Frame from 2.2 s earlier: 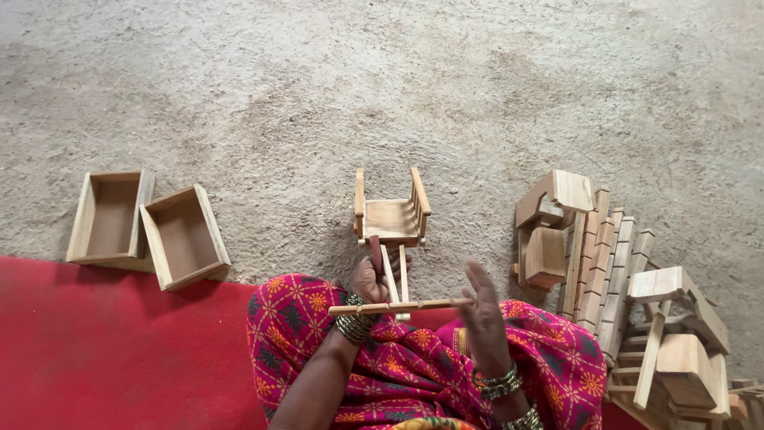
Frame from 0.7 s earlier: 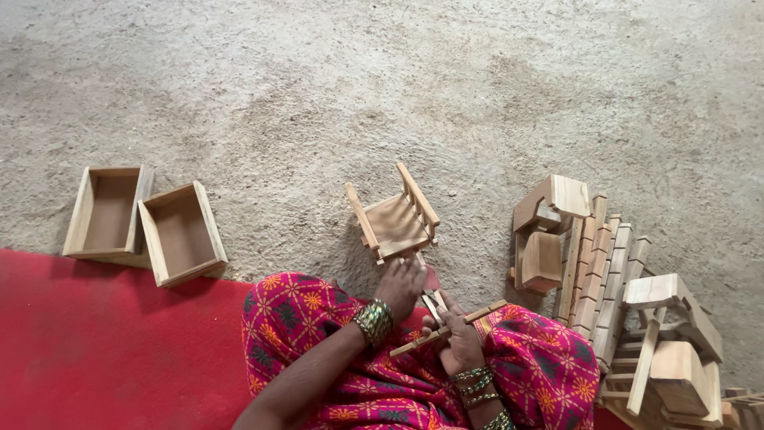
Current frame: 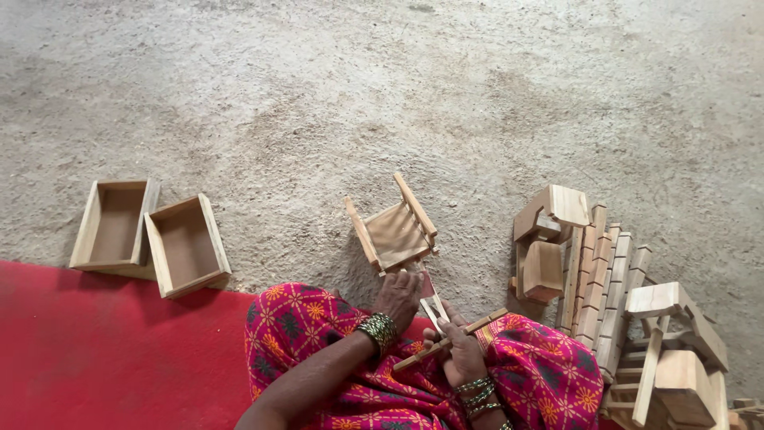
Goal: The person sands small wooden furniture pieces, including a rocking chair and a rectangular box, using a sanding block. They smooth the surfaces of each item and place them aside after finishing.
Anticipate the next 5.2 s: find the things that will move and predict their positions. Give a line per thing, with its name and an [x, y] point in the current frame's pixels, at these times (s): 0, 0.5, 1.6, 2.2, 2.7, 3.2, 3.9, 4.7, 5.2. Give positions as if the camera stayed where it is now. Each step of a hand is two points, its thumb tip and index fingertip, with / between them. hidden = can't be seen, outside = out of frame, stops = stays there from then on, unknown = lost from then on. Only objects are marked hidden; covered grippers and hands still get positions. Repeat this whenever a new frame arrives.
small reddish-brown sandpaper piece: [426, 284] [424, 274] hidden [398, 234] [404, 239] [401, 238] [397, 237] [393, 228] [405, 195]
left hand: [411, 292]/[417, 271] [415, 283]/[418, 265] [417, 287]/[408, 291] [412, 252]/[397, 232] [418, 259]/[402, 244] [394, 227]/[384, 212] [405, 249]/[399, 232] [381, 245]/[389, 216] [405, 220]/[388, 190]
right hand: [441, 321]/[442, 302] [443, 323]/[443, 303] [474, 309]/[447, 302] [464, 314]/[438, 307] [453, 322]/[434, 312] [423, 340]/[413, 326] [424, 337]/[412, 325] [424, 333]/[412, 319] [424, 337]/[410, 327]

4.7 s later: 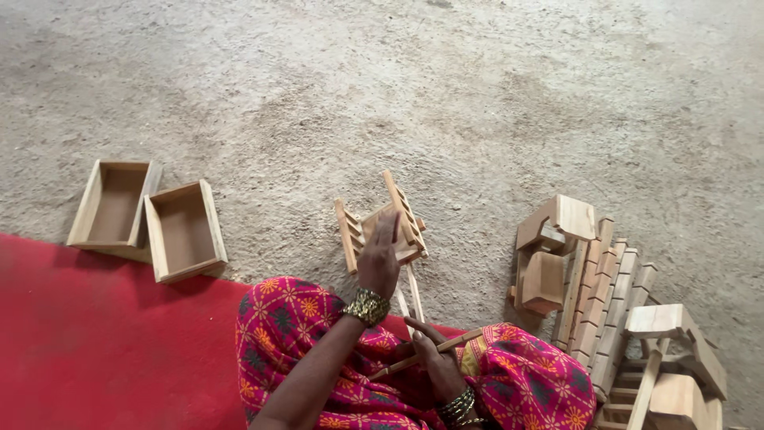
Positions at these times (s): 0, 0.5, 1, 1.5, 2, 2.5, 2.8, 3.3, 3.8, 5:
small reddish-brown sandpaper piece: [394, 227] [409, 194] [396, 182] hidden hidden hidden hidden hidden hidden hidden
left hand: [381, 244]/[391, 215] [408, 220]/[393, 188] [397, 184]/[394, 180] [367, 249]/[354, 236] [365, 261]/[351, 262] [345, 235]/[339, 238] [346, 253]/[343, 249] [348, 238]/[332, 222] [350, 233]/[328, 216] [340, 209]/[319, 197]

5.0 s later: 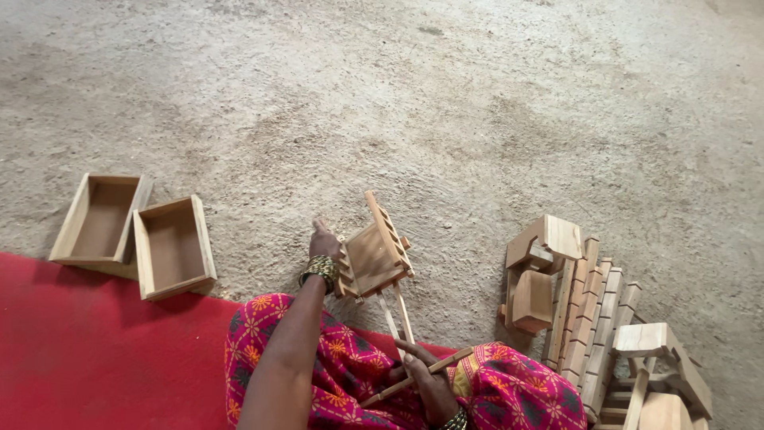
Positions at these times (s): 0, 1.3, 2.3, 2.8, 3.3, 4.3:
wooden toy cart with railed sides and yoke: [371, 259] [377, 257] [380, 257] [381, 255] [378, 252] [375, 240]
small reddish-brown sandpaper piece: hidden [376, 249] [393, 248] [397, 262] [391, 285] [360, 210]
left hand: [332, 226]/[311, 213] [393, 266]/[382, 246] [406, 267]/[395, 247] [393, 282]/[392, 263] [388, 293]/[386, 292] [350, 219]/[355, 207]
right hand: [410, 358]/[398, 343] [416, 356]/[404, 341] [420, 355]/[406, 341] [422, 351]/[409, 338] [423, 349]/[410, 333] [411, 349]/[400, 340]

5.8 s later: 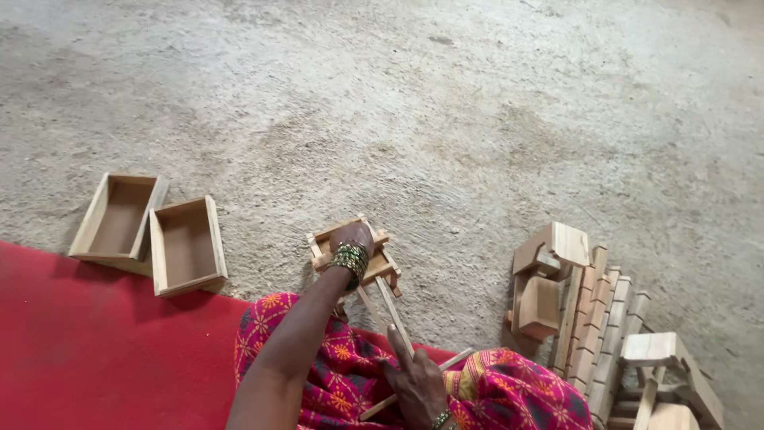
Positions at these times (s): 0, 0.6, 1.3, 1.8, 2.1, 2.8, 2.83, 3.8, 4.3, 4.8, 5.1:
wooden toy cart with railed sides and yoke: [357, 257] [363, 256] [359, 259] [376, 253] [395, 243] [390, 247] stops
small reddish-brown sandpaper piece: hidden hidden hidden hidden [336, 236] [343, 237] [343, 237] [459, 346] [456, 349] [454, 351] hidden
left hand: [368, 236]/[363, 243] [349, 193]/[344, 202] [364, 235]/[371, 232] [325, 235]/[333, 230] [328, 236]/[330, 234] [336, 239]/[337, 233] [338, 241]/[340, 234] [456, 354]/[453, 332] [497, 326]/[494, 310] [458, 354]/[466, 331] [426, 379]/[432, 345]
right hand: [399, 372]/[385, 362] [400, 374]/[382, 360] [398, 375]/[383, 363] [417, 364]/[397, 348] [442, 330]/[433, 313] [470, 291]/[450, 287] [467, 293]/[448, 289] [477, 314]/[445, 300] [490, 323]/[456, 296] [498, 319]/[455, 300] [498, 319]/[459, 299]

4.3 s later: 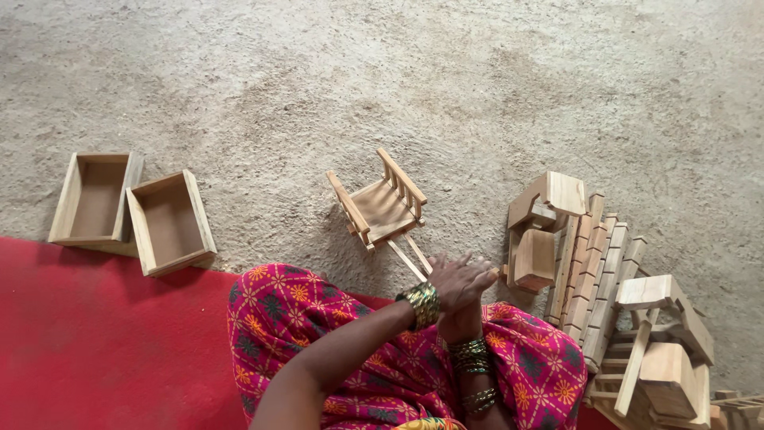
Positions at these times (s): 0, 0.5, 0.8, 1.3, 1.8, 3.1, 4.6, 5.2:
left hand: [495, 279]/[491, 265] [457, 310]/[464, 287] [426, 336]/[430, 303] [478, 287]/[479, 264] [472, 304]/[476, 279] [436, 197]/[453, 180] [366, 210]/[363, 204] [426, 286]/[430, 268]
right hand: [488, 277]/[453, 254] [495, 274]/[452, 258] [495, 273]/[456, 257] [489, 269]/[452, 250] [498, 277]/[448, 254] [487, 271]/[448, 254] [457, 271]/[437, 262] [432, 283]/[421, 268]

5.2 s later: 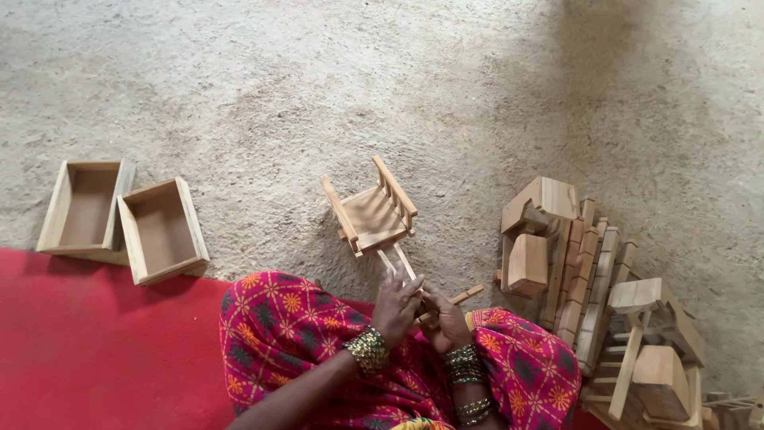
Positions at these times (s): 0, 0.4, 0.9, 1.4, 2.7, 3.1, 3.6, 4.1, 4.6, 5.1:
wooden toy cart with railed sides and yoke: [372, 217] [373, 218] [490, 164] [625, 213] [596, 232] stops
small reddish-brown sandpaper piece: hidden [419, 296] [512, 313] [636, 337] [546, 314] [421, 288] [397, 298] [398, 296] [397, 296] [422, 290]
rectangular open wooden box: [162, 231] [162, 231] [162, 231] [162, 231] [162, 231] [162, 231] [162, 231] [162, 231] [197, 232] [400, 246]
left hand: [421, 291]/[425, 273] [415, 305]/[414, 281] [504, 300]/[516, 273] [618, 332]/[648, 320] [543, 322]/[548, 303] [416, 273]/[420, 263] [313, 233]/[314, 237] [238, 250]/[196, 225] [247, 243]/[235, 247] [413, 269]/[403, 272]
right hand: [427, 288]/[416, 273] [430, 295]/[420, 283] [513, 293]/[495, 274] [623, 319]/[607, 299] [559, 325]/[560, 310] [426, 279]/[421, 262] [400, 286]/[394, 282] [402, 285]/[395, 282] [400, 286]/[394, 279] [437, 274]/[422, 271]

